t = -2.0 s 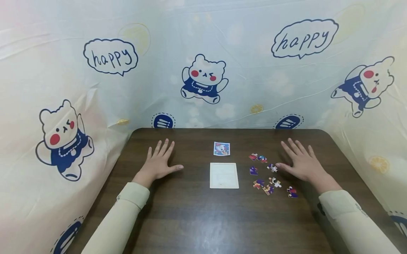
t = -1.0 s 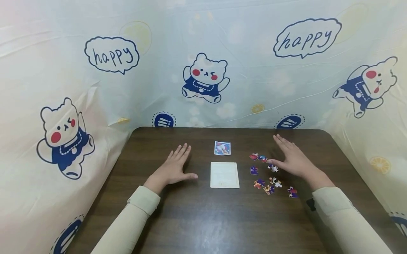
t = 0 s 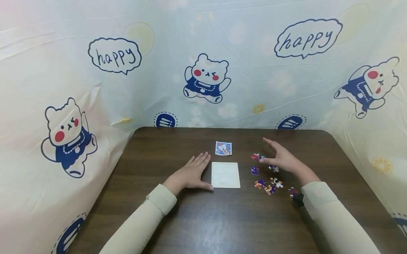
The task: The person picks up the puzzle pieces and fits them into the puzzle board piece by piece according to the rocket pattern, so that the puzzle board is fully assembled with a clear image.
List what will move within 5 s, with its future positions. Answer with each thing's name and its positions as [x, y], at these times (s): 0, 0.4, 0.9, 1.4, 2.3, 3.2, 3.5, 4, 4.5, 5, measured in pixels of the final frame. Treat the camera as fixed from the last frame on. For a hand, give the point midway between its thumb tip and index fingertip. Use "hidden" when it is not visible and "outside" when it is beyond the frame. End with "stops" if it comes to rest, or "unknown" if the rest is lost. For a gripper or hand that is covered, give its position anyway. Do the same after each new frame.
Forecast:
right hand: [257, 149] [254, 150] [251, 152] [249, 154] [249, 158] [249, 158] [249, 158] [249, 157] [249, 156] [248, 151]

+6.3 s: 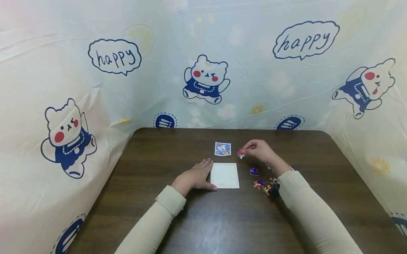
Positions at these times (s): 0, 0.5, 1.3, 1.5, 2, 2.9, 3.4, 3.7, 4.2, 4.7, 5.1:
red and pink puzzle piece: [242, 153] [236, 157] [225, 162] [223, 163] [219, 166] stops
right hand: [237, 151] [232, 156] [221, 161] [218, 162] [214, 165] [213, 166] [212, 166] [212, 166] stops

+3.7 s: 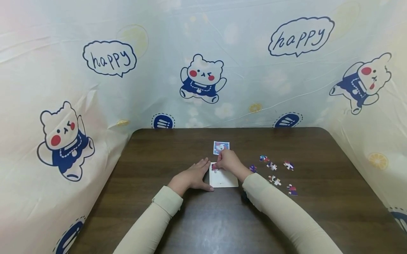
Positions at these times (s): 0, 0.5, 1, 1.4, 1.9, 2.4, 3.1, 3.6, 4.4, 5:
right hand: [211, 165] [211, 165] [211, 164] [213, 163] [217, 161] [226, 158] [242, 156] [252, 154] [262, 156] [266, 158]

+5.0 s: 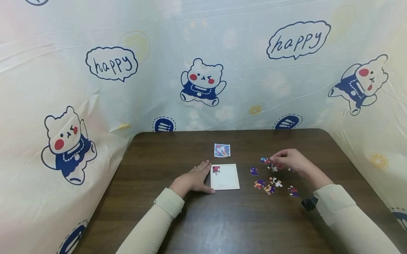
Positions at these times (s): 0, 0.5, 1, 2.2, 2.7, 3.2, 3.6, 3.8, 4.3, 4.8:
white and purple puzzle piece: [273, 168] [273, 168] [273, 168] [273, 168] [272, 167] [272, 167] [272, 166] [272, 164] [271, 161] [267, 161]
right hand: [266, 159] [268, 161] [269, 163] [270, 164] [268, 167] [268, 169] [270, 167] [270, 164] [268, 160] [265, 159]

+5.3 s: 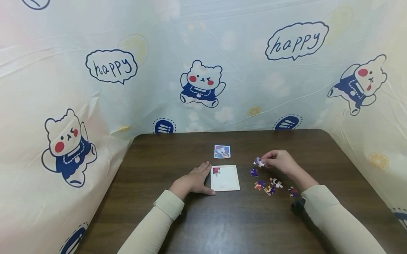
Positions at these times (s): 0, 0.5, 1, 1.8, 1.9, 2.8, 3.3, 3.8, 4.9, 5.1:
white and purple puzzle piece: [259, 162] [247, 166] [236, 170] [224, 173] [222, 173] [218, 175] stops
right hand: [257, 161] [244, 164] [234, 168] [220, 171] [219, 171] [213, 173] stops

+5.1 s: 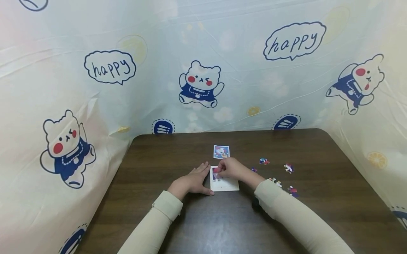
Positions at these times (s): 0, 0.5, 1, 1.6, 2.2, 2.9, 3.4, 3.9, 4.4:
right hand: [212, 176] [213, 178] [213, 178] [218, 173] [233, 164] [254, 159] stops

